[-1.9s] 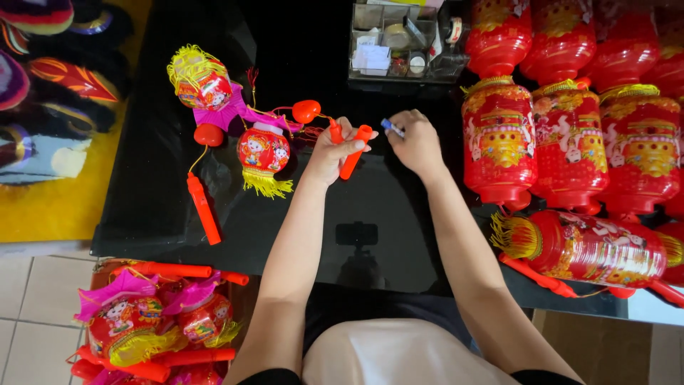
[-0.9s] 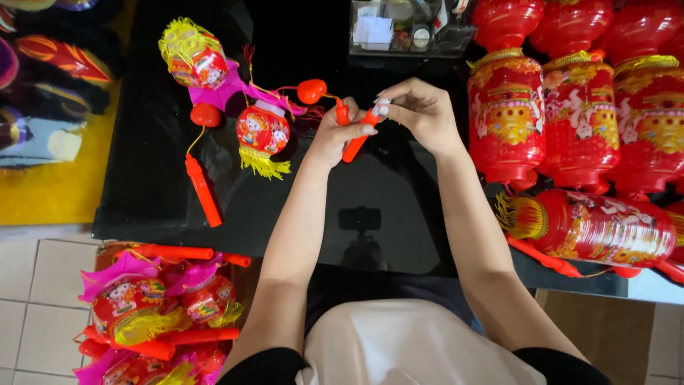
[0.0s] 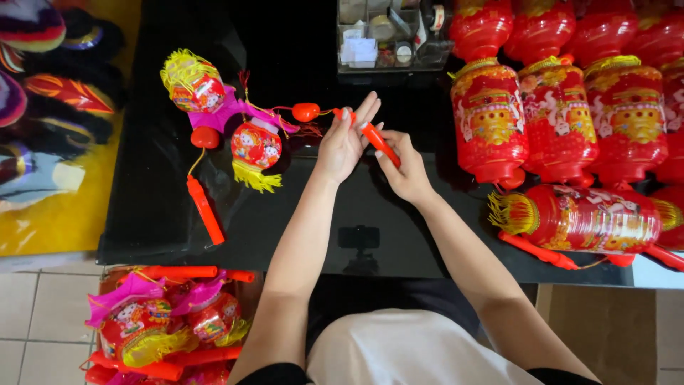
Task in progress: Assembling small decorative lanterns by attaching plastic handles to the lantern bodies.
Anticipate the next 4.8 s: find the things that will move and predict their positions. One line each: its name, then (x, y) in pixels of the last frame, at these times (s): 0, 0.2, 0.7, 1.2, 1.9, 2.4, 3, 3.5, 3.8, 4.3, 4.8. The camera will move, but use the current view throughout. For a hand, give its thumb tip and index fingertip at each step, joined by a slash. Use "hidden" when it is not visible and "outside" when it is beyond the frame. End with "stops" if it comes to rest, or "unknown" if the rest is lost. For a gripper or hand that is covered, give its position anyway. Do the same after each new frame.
small red lantern with pink top and yellow tassel: (256, 144) (262, 142) (268, 141) (275, 138) (281, 136) (282, 134) (286, 129) (287, 127) (293, 124) (298, 119) (305, 118)
red plastic tube handle: (381, 144) (382, 146) (384, 142) (387, 151) (394, 154) (378, 144) (390, 156) (384, 149) (383, 152) (383, 144) (402, 137)
left hand: (349, 111)/(356, 115) (362, 120)/(366, 118) (367, 125)/(369, 109) (373, 128)/(377, 108) (378, 135)/(384, 116) (378, 134)/(376, 120) (377, 136)/(378, 114) (376, 133)/(374, 115) (376, 136)/(374, 117) (379, 130)/(375, 110) (373, 139)/(366, 119)
right hand: (378, 154)/(381, 135) (376, 153)/(381, 136) (379, 152)/(387, 138) (394, 138)/(381, 143) (395, 132)/(385, 153) (380, 152)/(383, 150) (389, 143)/(379, 158) (390, 142)/(380, 149) (380, 152)/(386, 142) (373, 156)/(378, 138) (405, 133)/(390, 135)

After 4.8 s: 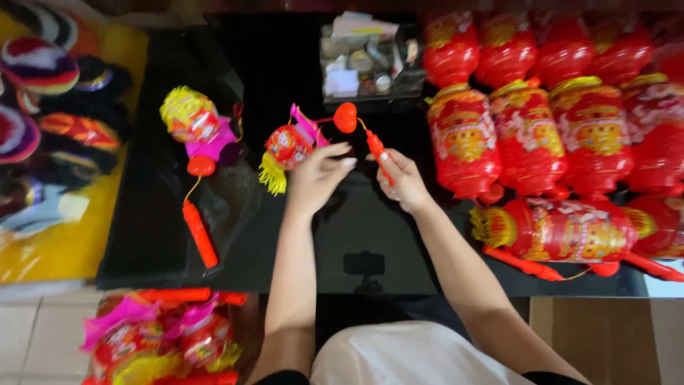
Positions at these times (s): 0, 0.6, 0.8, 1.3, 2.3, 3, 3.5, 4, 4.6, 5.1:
small red lantern with pink top and yellow tassel: (289, 145) (328, 142) (335, 146) (337, 158) (338, 157) (338, 156) (342, 160) (352, 193) (368, 236) (349, 221)
red plastic tube handle: (382, 159) (393, 149) (396, 148) (390, 150) (387, 150) (385, 153) (389, 149) (389, 176) (401, 217) (398, 209)
left hand: (351, 161)/(344, 144) (334, 141)/(319, 134) (326, 153)/(331, 143) (324, 168)/(336, 147) (324, 166)/(341, 155) (323, 165)/(340, 154) (331, 167)/(344, 154) (355, 198)/(358, 172) (360, 256)/(367, 236) (346, 202)/(362, 191)
right hand: (384, 155)/(370, 157) (396, 143)/(382, 155) (401, 140)/(384, 155) (396, 140)/(380, 156) (394, 140)/(375, 154) (387, 145)/(370, 144) (392, 142)/(376, 155) (389, 169)/(379, 165) (411, 229)/(396, 226) (398, 222)/(391, 208)

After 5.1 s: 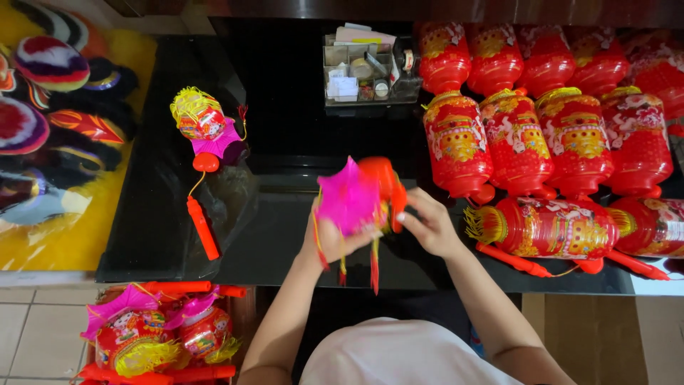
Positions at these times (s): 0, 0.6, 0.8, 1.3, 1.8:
small red lantern with pink top and yellow tassel: (353, 205) (311, 172) (311, 149) stops
red plastic tube handle: (398, 201) (379, 168) (386, 168) (388, 174) (369, 160)
left hand: (348, 195)/(362, 185) (326, 175)/(315, 164) (387, 169)/(374, 156) (378, 159)/(385, 150) (363, 153)/(364, 146)
right hand: (398, 213)/(391, 199) (379, 159)/(369, 166) (388, 159)/(378, 161) (383, 161)/(377, 176) (379, 167)/(375, 177)

